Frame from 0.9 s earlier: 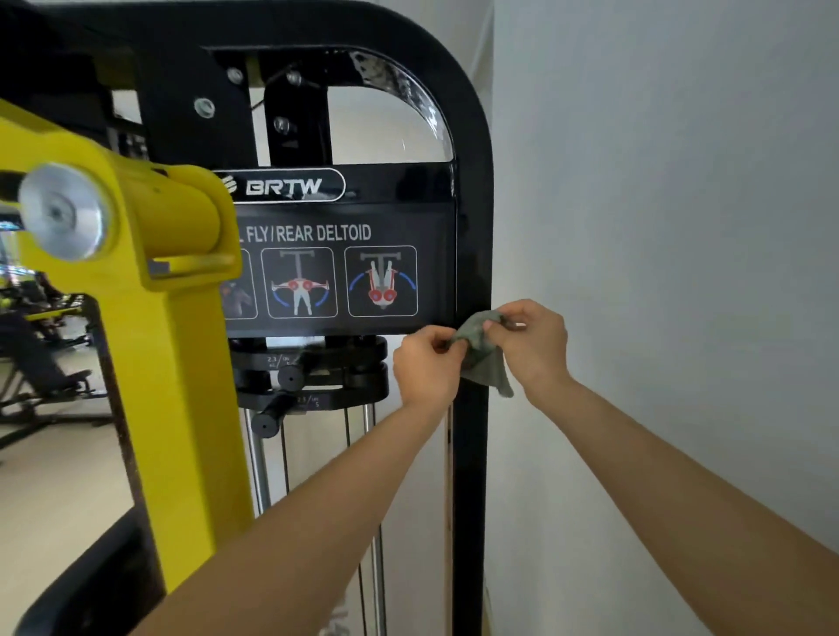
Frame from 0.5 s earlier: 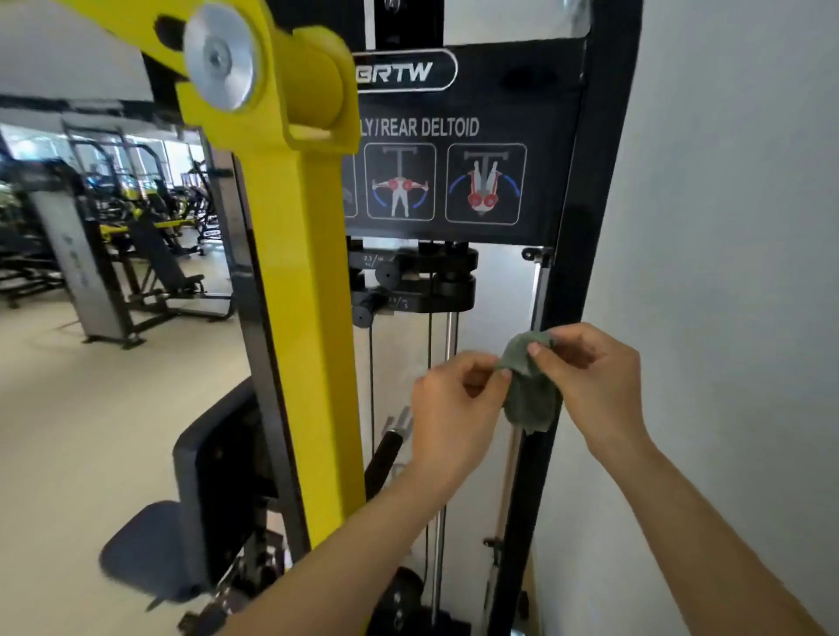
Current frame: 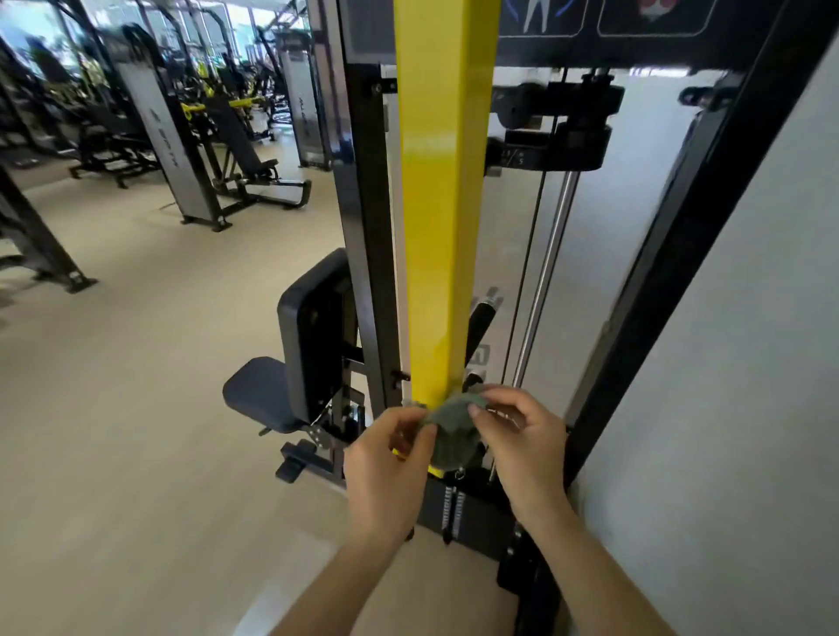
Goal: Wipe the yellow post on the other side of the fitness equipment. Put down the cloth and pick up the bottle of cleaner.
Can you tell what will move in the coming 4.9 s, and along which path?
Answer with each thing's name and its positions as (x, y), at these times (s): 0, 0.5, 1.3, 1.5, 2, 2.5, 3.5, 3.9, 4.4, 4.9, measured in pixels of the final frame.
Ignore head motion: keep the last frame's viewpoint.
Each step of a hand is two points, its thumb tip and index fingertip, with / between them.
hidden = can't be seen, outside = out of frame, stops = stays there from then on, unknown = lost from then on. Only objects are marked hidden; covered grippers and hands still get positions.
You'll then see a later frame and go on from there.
green cleaning cloth: (454, 430) (427, 346) (440, 211) (436, 256) (434, 399) (412, 447) (160, 592) (87, 507) (102, 408) (144, 335)
left hand: (430, 427)/(434, 415) (402, 318)/(403, 312) (401, 167)/(403, 160) (403, 223)/(404, 216) (413, 377)/(413, 377) (391, 433)/(392, 434) (168, 548)/(174, 558) (55, 537)/(57, 528) (87, 393)/(95, 391) (144, 334)/(149, 335)
right hand: (469, 413)/(475, 395) (454, 332)/(463, 318) (470, 174)/(505, 148) (460, 239)/(482, 215) (443, 383)/(455, 374) (418, 455)/(421, 447) (162, 587)/(169, 529) (106, 503)/(109, 500) (137, 413)/(139, 410) (147, 339)/(146, 339)

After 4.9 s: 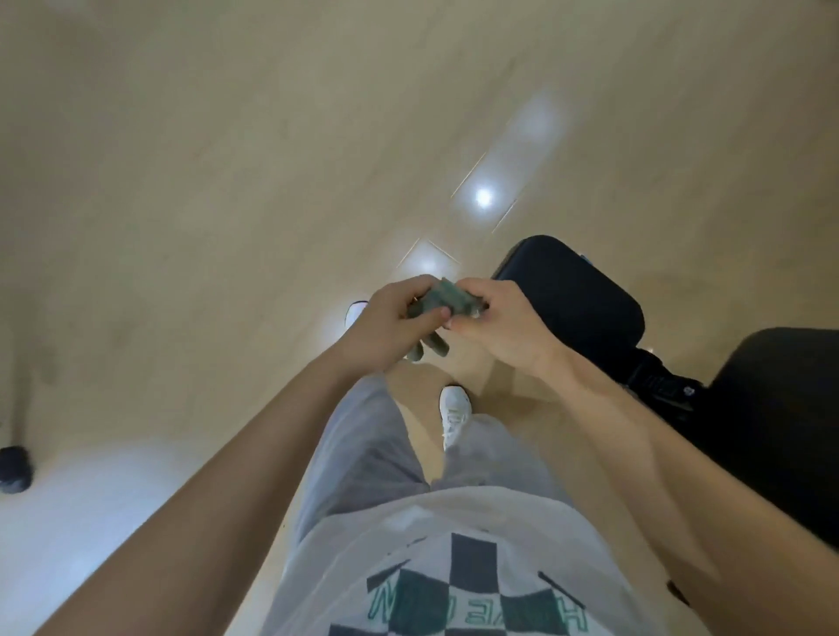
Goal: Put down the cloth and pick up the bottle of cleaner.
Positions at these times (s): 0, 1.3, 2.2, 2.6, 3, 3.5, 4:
green cleaning cloth: (442, 308) (665, 173) (593, 296) (590, 290) (604, 280) (621, 276) (676, 258)
white spray bottle of cleaner: hidden (689, 174) (600, 277) (613, 266) (644, 259) stops
left hand: (446, 313)/(452, 308) (667, 153)/(667, 159) (594, 286)/(607, 284) (606, 277)/(608, 276) (636, 267)/(642, 265) (624, 254)/(647, 256) (676, 252)/(687, 268)
right hand: (449, 319)/(446, 316) (659, 172)/(673, 191) (598, 303)/(594, 299) (595, 297)/(593, 293) (613, 288)/(604, 285) (631, 282)/(623, 281) (676, 255)/(671, 256)

